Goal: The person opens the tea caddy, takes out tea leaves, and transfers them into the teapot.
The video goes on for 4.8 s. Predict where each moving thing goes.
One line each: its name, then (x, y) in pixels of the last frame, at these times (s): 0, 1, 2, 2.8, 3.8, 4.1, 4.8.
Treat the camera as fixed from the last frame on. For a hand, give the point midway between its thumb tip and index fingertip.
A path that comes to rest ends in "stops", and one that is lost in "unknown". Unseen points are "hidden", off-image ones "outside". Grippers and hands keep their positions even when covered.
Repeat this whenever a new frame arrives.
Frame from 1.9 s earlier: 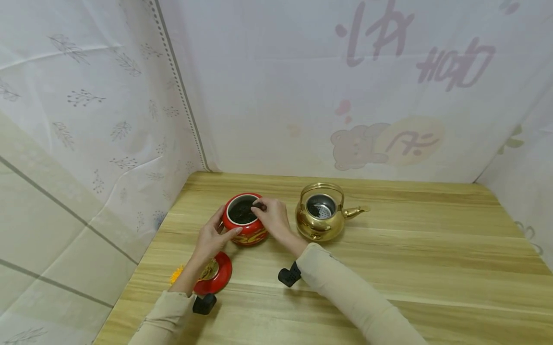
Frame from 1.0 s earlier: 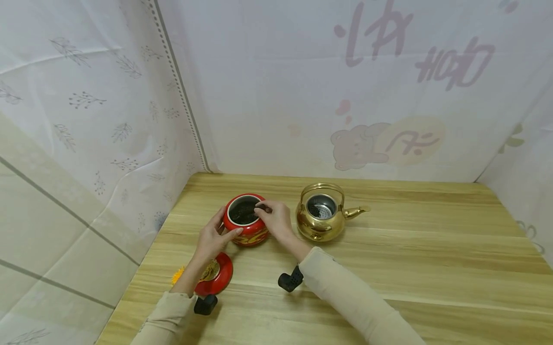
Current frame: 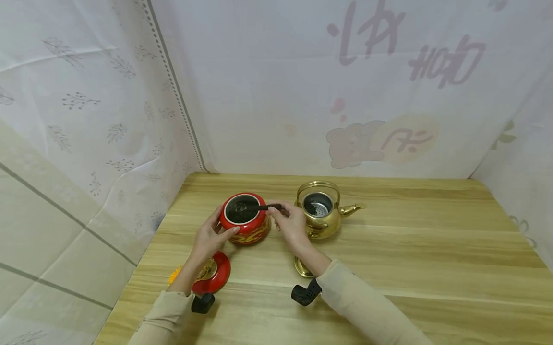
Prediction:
black tea scoop: (263, 207) (294, 202) (351, 204) (350, 204) (347, 203) (346, 204) (342, 202)
left hand: (222, 217) (220, 213) (280, 209) (290, 209) (298, 208) stops
right hand: (261, 206) (306, 204) (362, 206) (361, 206) (356, 204) (353, 203) (346, 197)

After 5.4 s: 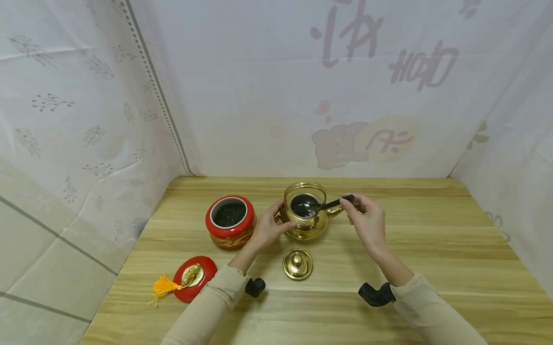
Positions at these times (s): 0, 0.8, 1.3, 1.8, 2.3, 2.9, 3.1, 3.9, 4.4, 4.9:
black tea scoop: (331, 204) (371, 223) (371, 227) (366, 235) (364, 239) stops
right hand: (336, 200) (378, 222) (377, 231) (371, 248) (367, 256) (366, 260) (365, 260) (353, 246) (294, 258) (288, 265)

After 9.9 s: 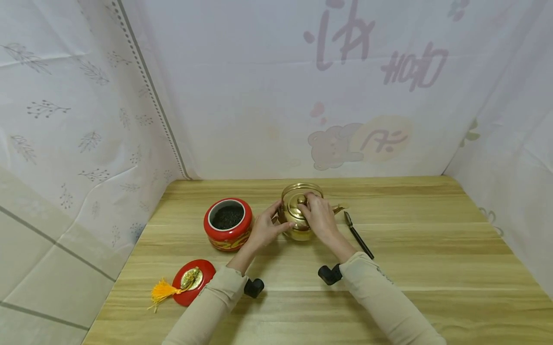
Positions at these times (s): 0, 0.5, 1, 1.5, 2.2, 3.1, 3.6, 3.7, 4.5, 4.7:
left hand: (282, 211) (281, 212) (273, 217) (234, 233) (188, 259) (185, 274) (184, 279) stops
right hand: (294, 201) (293, 203) (294, 202) (273, 205) (249, 212) (233, 216) stops

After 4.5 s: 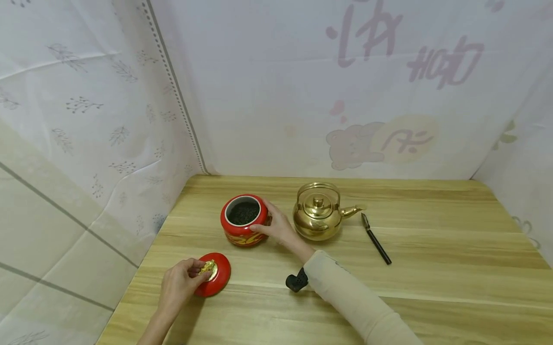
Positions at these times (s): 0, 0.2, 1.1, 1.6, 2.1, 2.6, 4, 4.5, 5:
red caddy lid with yellow tassel: (211, 274) (209, 273) (219, 220) (236, 210) (242, 210) stops
left hand: (200, 273) (198, 270) (206, 216) (224, 205) (231, 203) (234, 204) stops

